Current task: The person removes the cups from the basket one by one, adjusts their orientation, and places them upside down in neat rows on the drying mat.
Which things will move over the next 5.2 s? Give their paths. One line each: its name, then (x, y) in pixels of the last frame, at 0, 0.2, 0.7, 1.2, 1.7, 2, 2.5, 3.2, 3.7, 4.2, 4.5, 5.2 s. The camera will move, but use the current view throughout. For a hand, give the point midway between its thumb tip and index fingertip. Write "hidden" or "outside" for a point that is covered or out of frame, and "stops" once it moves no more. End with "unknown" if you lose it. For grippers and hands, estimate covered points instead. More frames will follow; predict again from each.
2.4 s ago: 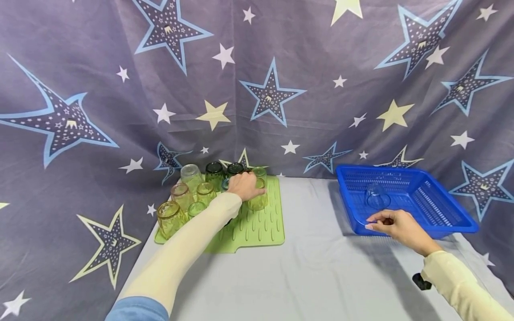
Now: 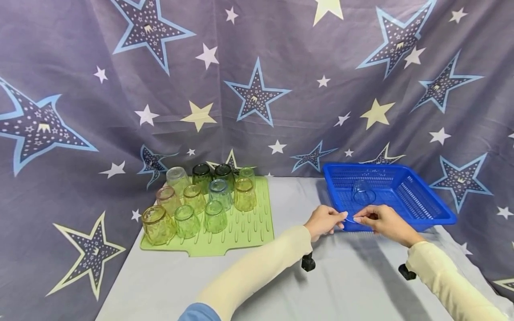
clear glass cup: (363, 193) (363, 193) (363, 193) (363, 193) (363, 193) (363, 193) (359, 194) (358, 188) (370, 191) (376, 196) (375, 195) (364, 196)
left hand: (338, 216) (338, 216) (337, 218) (337, 219) (337, 219) (337, 220) (336, 221) (336, 221) (335, 219) (336, 217) (335, 217) (330, 206)
right hand: (347, 218) (347, 216) (363, 195) (365, 195) (367, 198) (364, 197) (363, 193) (363, 182) (377, 187) (384, 190) (381, 192) (369, 194)

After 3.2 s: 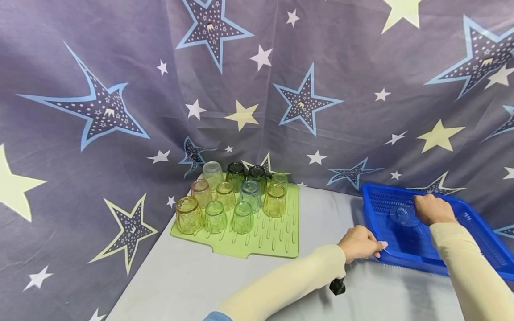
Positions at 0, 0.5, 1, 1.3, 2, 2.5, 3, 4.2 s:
clear glass cup: (404, 215) (419, 221) (427, 228) (427, 227) (413, 226) (402, 227) (394, 231) (324, 223)
left hand: (375, 247) (374, 245) (375, 244) (374, 243) (370, 230) (375, 224) (371, 219) (314, 214)
right hand: (412, 208) (429, 217) (438, 223) (434, 225) (420, 224) (407, 227) (397, 230) (381, 247)

